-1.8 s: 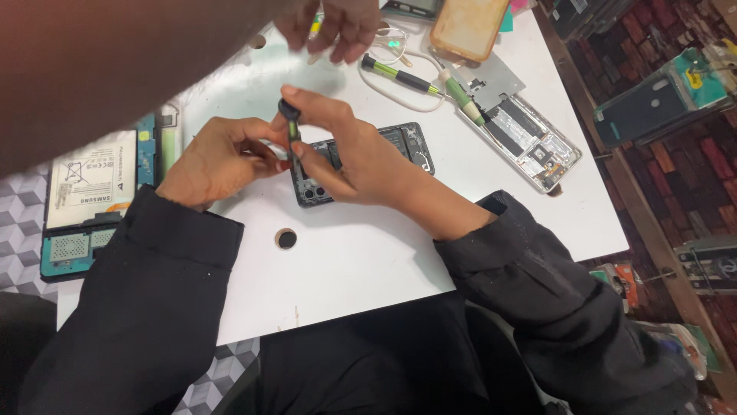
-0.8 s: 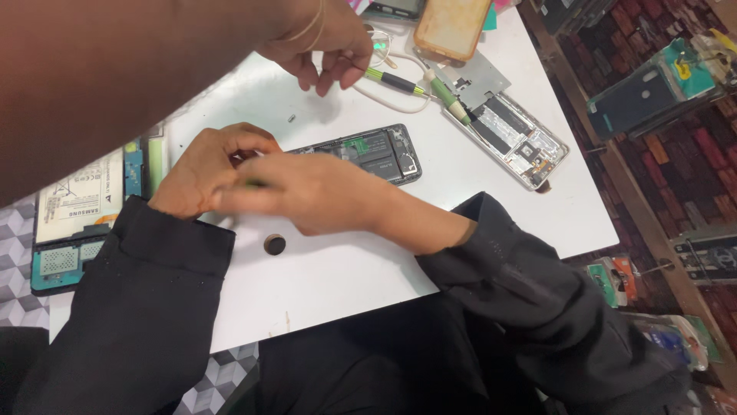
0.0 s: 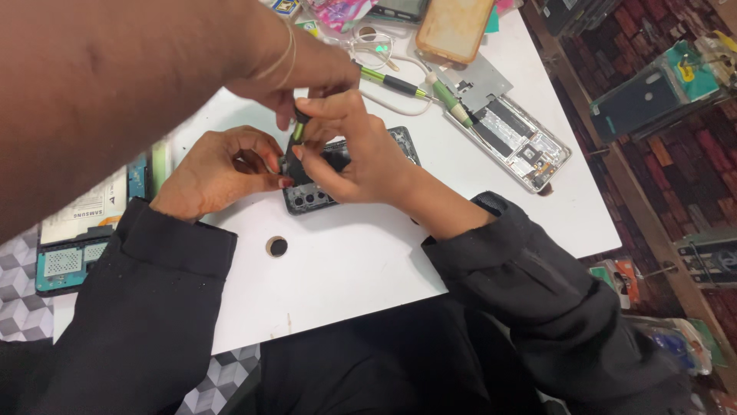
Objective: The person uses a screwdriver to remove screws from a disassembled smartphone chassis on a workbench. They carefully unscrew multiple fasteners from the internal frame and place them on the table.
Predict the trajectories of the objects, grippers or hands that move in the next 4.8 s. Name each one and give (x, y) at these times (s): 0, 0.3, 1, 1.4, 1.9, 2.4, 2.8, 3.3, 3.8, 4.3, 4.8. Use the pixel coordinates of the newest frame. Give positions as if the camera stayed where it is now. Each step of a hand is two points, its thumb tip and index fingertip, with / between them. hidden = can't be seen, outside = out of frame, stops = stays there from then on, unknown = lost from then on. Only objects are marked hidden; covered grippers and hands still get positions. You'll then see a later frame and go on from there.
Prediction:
green and black precision screwdriver: (297, 136) (296, 144) hidden hidden (270, 146) (278, 137) (275, 143) (281, 149) stops
left hand: (284, 189)/(269, 174) (283, 186)/(265, 176) (286, 209)/(276, 159) (280, 187)/(280, 156) (290, 217)/(274, 165) (292, 217)/(281, 162) (292, 221)/(283, 156) (301, 226)/(286, 177) (302, 228)/(287, 177) (301, 230)/(300, 162) (303, 231)/(284, 186)
right hand: (301, 148)/(304, 103) (316, 146)/(311, 121) (273, 193)/(241, 171) (243, 212)/(228, 192) (266, 178)/(271, 116) (275, 157)/(283, 101) (278, 160)/(277, 115) (279, 163)/(280, 118) (278, 165)/(284, 125) (277, 165)/(278, 127) (271, 164)/(275, 119)

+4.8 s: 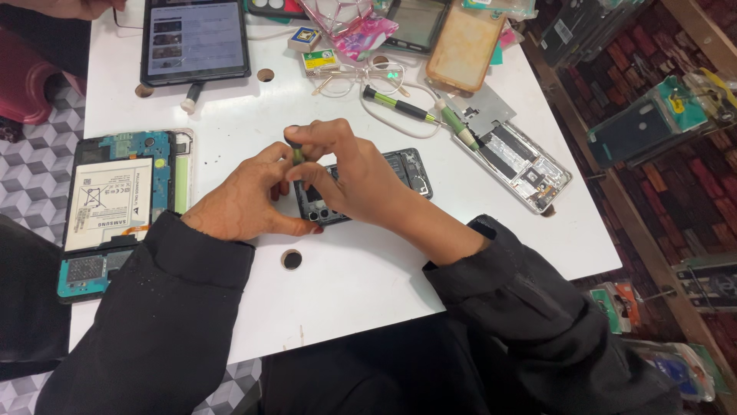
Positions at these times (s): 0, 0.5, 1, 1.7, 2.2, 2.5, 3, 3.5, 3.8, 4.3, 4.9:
green and black precision screwdriver: (298, 158) (298, 154) (299, 159) (301, 144) (335, 112) (335, 119) (331, 124) (331, 122) (331, 119) (312, 126) (317, 125)
black opened smartphone chassis: (363, 189) (360, 188) (361, 189) (361, 187) (355, 186) (355, 186) (355, 186) (355, 186) (354, 181) (340, 188) (343, 186)
left hand: (317, 238)/(299, 194) (316, 238)/(304, 189) (314, 237)/(312, 179) (313, 235)/(302, 175) (279, 177)/(280, 158) (169, 135)/(166, 133) (198, 163)/(195, 151) (201, 157)/(204, 153) (204, 150)/(205, 143) (253, 128)/(253, 138) (268, 136)/(276, 137)
right hand: (291, 172)/(298, 130) (299, 166)/(302, 127) (296, 181)/(303, 133) (297, 157)/(305, 110) (323, 110)/(364, 63) (324, 110)/(357, 79) (321, 113)/(356, 82) (320, 112)/(357, 80) (323, 107)/(359, 76) (311, 101)/(318, 67) (289, 142)/(287, 131)

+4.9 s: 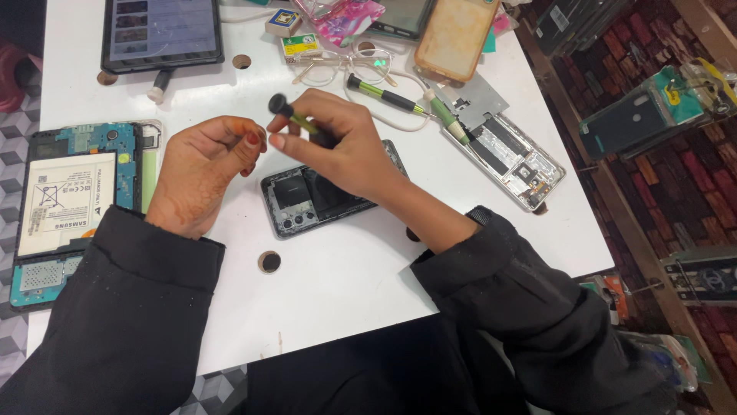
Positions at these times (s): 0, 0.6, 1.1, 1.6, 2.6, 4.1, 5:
green and black precision screwdriver: (309, 126) (304, 149) (291, 146) (296, 136) (306, 165) (364, 134) (358, 140)
black opened smartphone chassis: (334, 189) (334, 189) (334, 189) (334, 189) (331, 191) (303, 173) (301, 174)
left hand: (256, 137)/(266, 137) (271, 166)/(275, 162) (268, 161)/(271, 159) (270, 161)/(273, 153) (267, 179)/(268, 162) (279, 224)/(280, 164) (278, 225)/(279, 164)
right hand: (279, 143)/(277, 132) (286, 160)/(276, 149) (279, 152)/(277, 137) (279, 145)/(277, 128) (300, 184)/(299, 176) (357, 155)/(356, 143) (353, 158)/(352, 147)

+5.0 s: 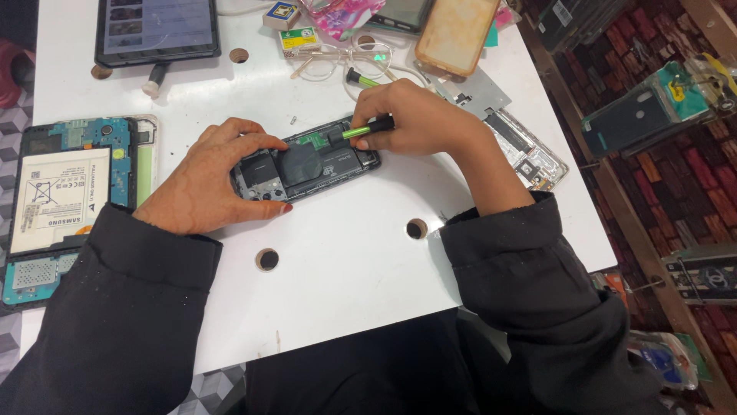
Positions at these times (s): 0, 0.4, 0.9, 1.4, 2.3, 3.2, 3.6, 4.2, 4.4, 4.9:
green and black precision screwdriver: (364, 129) (366, 127) (365, 126) (365, 126) (365, 117) (378, 115) (379, 111) (377, 116) (377, 116) (405, 41)
black opened smartphone chassis: (306, 164) (307, 164) (307, 164) (307, 164) (312, 162) (319, 164) stops
right hand: (359, 148)/(357, 137) (358, 146)/(358, 135) (359, 145)/(359, 133) (360, 145)/(357, 132) (362, 146)/(360, 128) (372, 161)/(379, 137) (377, 162)/(389, 136) (379, 162)/(365, 114) (378, 163)/(363, 114) (387, 40)/(390, 34)

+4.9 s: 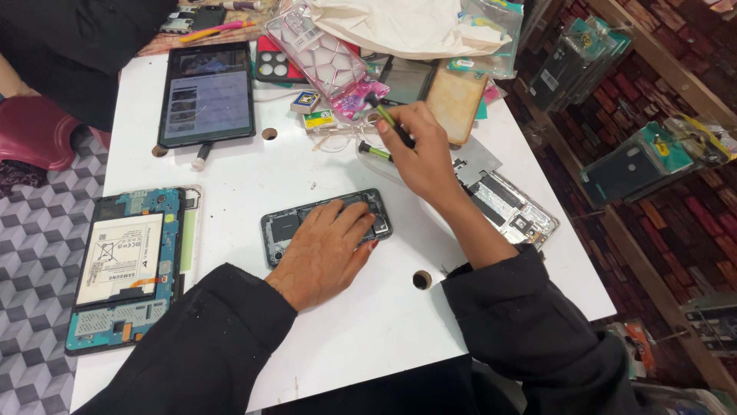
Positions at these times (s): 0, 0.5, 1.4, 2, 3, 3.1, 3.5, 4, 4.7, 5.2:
green and black precision screwdriver: (394, 124) (385, 125) (368, 142) (357, 146) (374, 140) (374, 142) (372, 164) (370, 166) (376, 181) (380, 175)
left hand: (369, 248)/(369, 219) (385, 227)/(369, 226) (382, 244)/(371, 225) (381, 245)/(366, 227) (372, 254)/(357, 234) (373, 255)/(357, 235) (374, 256)/(356, 235) (374, 258)/(358, 236) (370, 250)/(355, 233) (371, 252)/(356, 233)
right hand: (379, 125)/(382, 119) (381, 128)/(405, 79) (362, 166)/(380, 101) (353, 170)/(362, 106) (363, 166)/(395, 91) (364, 171)/(391, 94) (372, 193)/(372, 113) (372, 195)/(370, 115) (368, 202)/(383, 154) (375, 189)/(389, 149)

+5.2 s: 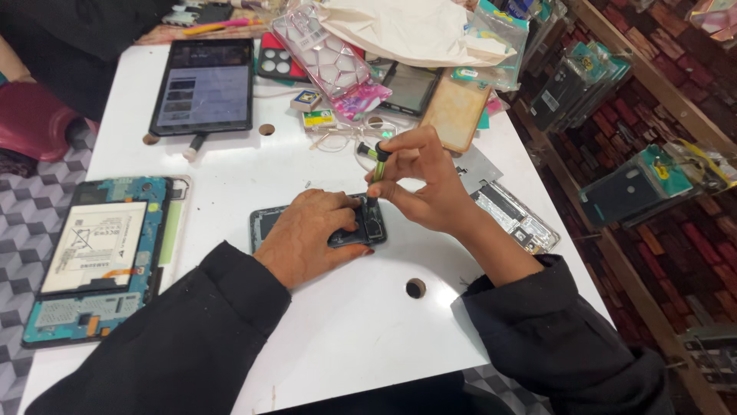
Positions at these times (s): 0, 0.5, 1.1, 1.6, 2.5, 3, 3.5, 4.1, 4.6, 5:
green and black precision screwdriver: (378, 175) (379, 187) (380, 189) (382, 190) (373, 180) (373, 178) (378, 172) (379, 169) (392, 155) (379, 197)
left hand: (364, 255)/(350, 235) (363, 253)/(363, 219) (368, 250)/(365, 227) (367, 250)/(365, 222) (178, 201)/(177, 182) (198, 209)/(196, 197) (193, 206)/(189, 198) (197, 198)/(203, 192) (298, 173)/(300, 175) (341, 197)/(344, 194)
right hand: (372, 189)/(389, 149) (387, 169)/(405, 163) (388, 175)/(403, 163) (387, 172)/(412, 166) (377, 171)/(388, 146) (373, 168)/(391, 145) (364, 181)/(392, 147) (366, 181)/(385, 138) (382, 156)/(404, 116) (347, 206)/(345, 190)

